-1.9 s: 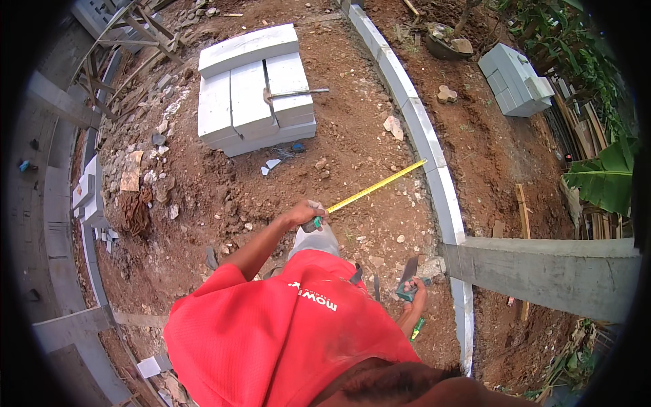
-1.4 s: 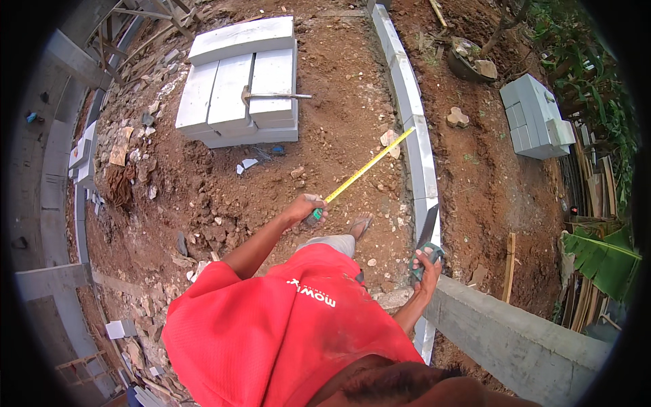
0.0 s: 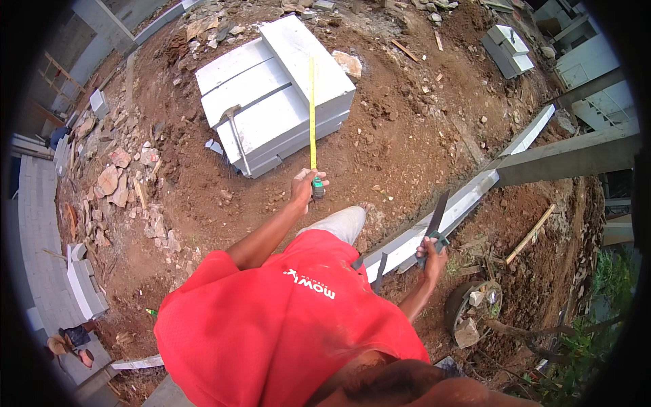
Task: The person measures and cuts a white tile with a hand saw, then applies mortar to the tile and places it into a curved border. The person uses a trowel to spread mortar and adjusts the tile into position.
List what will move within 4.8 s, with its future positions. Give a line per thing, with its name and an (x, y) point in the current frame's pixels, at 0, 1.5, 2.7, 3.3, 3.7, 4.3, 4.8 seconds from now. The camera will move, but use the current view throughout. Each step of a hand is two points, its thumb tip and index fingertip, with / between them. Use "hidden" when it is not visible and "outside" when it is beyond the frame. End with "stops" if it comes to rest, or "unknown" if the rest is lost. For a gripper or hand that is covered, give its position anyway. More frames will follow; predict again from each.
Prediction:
green tape measure with yellow tape: (317, 186) (332, 119) (372, 109) (356, 95) (335, 127) (332, 132) (332, 135)
hand saw with teal handle: (436, 222) (350, 6) (244, 95) stops
left hand: (315, 169)/(318, 174) (326, 109)/(328, 113) (358, 102)/(366, 111) (344, 86)/(349, 91) (320, 119)/(325, 127) (319, 126)/(319, 130) (319, 127)/(317, 131)
right hand: (427, 238)/(430, 240) (379, 19)/(376, 20) (297, 62)/(291, 63) (286, 34)/(284, 40) (278, 54)/(279, 54) (276, 58)/(276, 58) (273, 57)/(273, 58)

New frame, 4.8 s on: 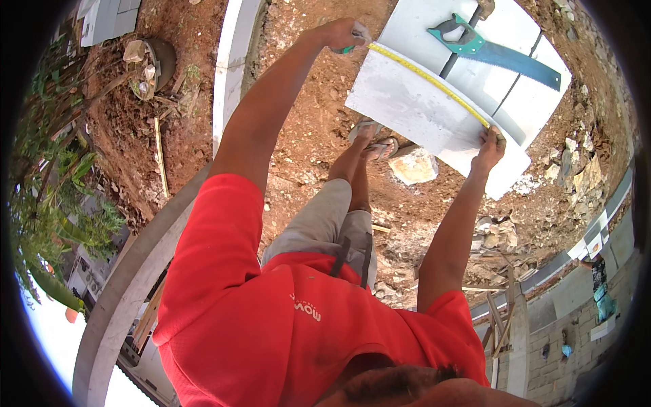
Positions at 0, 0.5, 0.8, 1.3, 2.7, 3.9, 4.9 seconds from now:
green tape measure with yellow tape: (346, 46) (347, 47) (346, 49) (343, 49) (340, 48) (335, 157) (412, 12)
hand saw with teal handle: (496, 55) (496, 55) (496, 55) (496, 55) (496, 55) (496, 55) (543, 105)
left hand: (366, 43)/(367, 41) (367, 44)/(368, 45) (366, 44)/(367, 45) (362, 45)/(361, 44) (361, 45)/(359, 44) (364, 158)/(355, 153) (422, 17)/outside
right hand: (493, 127)/(493, 128) (498, 130)/(498, 131) (496, 130)/(496, 131) (492, 130)/(497, 127) (489, 128)/(494, 122) (402, 180)/(406, 171) (510, 111)/(519, 112)

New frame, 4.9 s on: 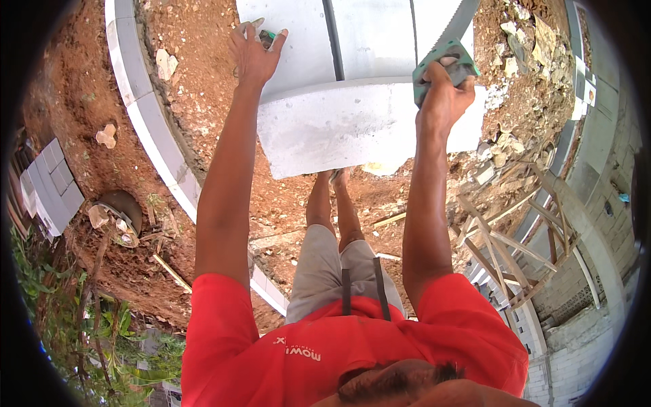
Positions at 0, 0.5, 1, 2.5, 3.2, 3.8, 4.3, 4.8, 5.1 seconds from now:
hand saw with teal handle: (460, 25) (502, 113) (484, 139) (370, 215) (382, 193) (385, 183) (376, 175) (368, 189) (379, 176)
long white concrete block: (368, 126) (369, 123) (364, 124) (339, 96) (342, 97) (346, 94) stops
left hand: (282, 34)/(257, 22) (260, 120)/(260, 122) (249, 93)/(243, 97) (393, 68)/(363, 43) (396, 72)/(376, 49) (396, 68)/(379, 50) (381, 67)/(356, 49) (395, 62)/(366, 45) (392, 62)/(367, 40)
right hand: (429, 67)/(439, 59) (504, 147)/(501, 142) (482, 165)/(478, 158) (362, 231)/(375, 216) (372, 214)/(386, 198) (369, 199)/(387, 184) (357, 202)/(374, 187) (352, 217)/(366, 203) (357, 203)/(370, 189)

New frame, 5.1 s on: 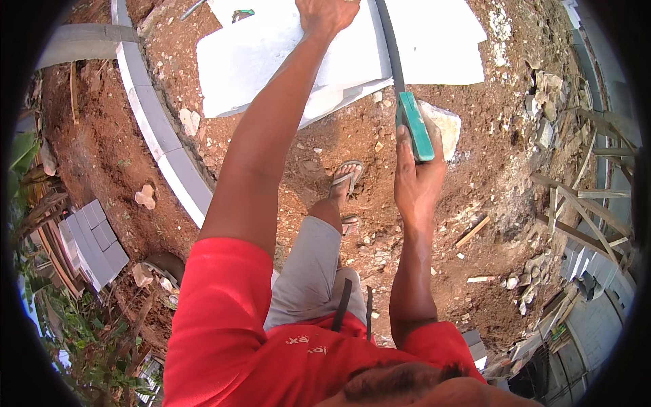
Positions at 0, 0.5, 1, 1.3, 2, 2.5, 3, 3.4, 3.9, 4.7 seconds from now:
hand saw with teal handle: (395, 59) (394, 75) (393, 57) (399, 103) (392, 78) (391, 87) (396, 109) (385, 56) (390, 63) (404, 72)
long white concrete block: (342, 51) (338, 51) (337, 50) (335, 55) (334, 53) (331, 53) (336, 54) (327, 50) (322, 48) (328, 30)
left hand: outside outside outside outside outside/(328, 1) outside/(331, 0) outside outside (353, 88)/(355, 26) (342, 39)/(329, 1)
right hand: (403, 143)/(415, 128) (401, 155)/(412, 136) (394, 134)/(407, 118) (409, 194)/(420, 171) (400, 158)/(416, 136) (397, 167)/(411, 149) (400, 191)/(412, 174) (401, 135)/(408, 123) (403, 127)/(412, 115) (427, 179)/(440, 145)

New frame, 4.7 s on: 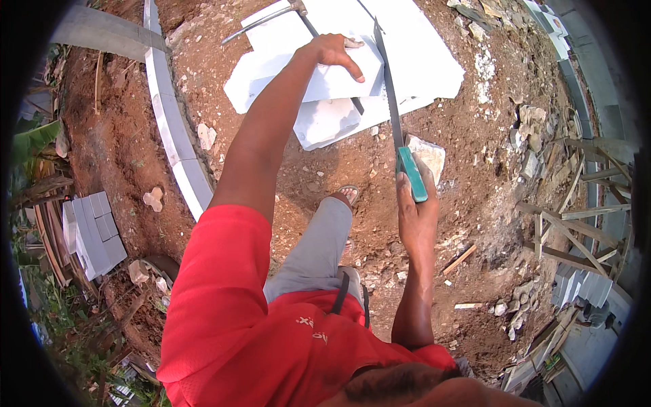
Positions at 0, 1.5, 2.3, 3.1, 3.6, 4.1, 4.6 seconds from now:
hand saw with teal handle: (393, 107) (398, 77) (396, 75) (406, 138) (403, 128) stops
left hand: (355, 81)/(348, 49) (343, 97)/(353, 54) (359, 85)/(355, 44) (351, 80)/(345, 41) (350, 72)/(342, 36) (350, 71)/(344, 39) (352, 71)/(348, 38)
right hand: (405, 178)/(416, 158) (419, 145)/(428, 130) (416, 136)/(425, 122) (429, 216)/(435, 193) (426, 206)/(432, 184) (422, 197)/(427, 178) (419, 203)/(426, 185)

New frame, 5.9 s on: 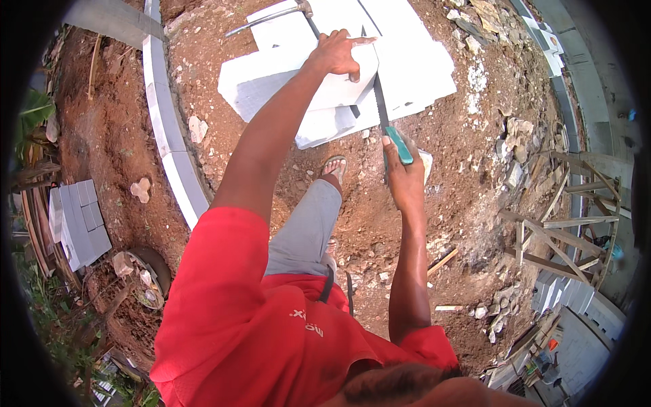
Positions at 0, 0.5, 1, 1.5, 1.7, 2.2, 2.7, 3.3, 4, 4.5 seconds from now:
hand saw with teal handle: (381, 102) (382, 103) (379, 102) (377, 96) (385, 150) (383, 151) (381, 153) (377, 128) (371, 111) (381, 114)
left hand: (349, 79)/(372, 42) (379, 79)/(369, 42) (382, 78)/(371, 36) (382, 78)/(373, 34) (381, 65)/(365, 37) (378, 62)/(371, 33) (379, 60)/(362, 32) (377, 54)/(359, 28) (378, 57)/(365, 29) (377, 67)/(369, 31)
right hand: (388, 142)/(395, 140) (384, 145)/(395, 139) (382, 138)/(390, 134) (380, 140)/(388, 138) (391, 214)/(401, 201) (389, 211)/(399, 196) (385, 214)/(396, 200) (379, 180)/(389, 168) (370, 149)/(381, 144) (390, 160)/(401, 154)

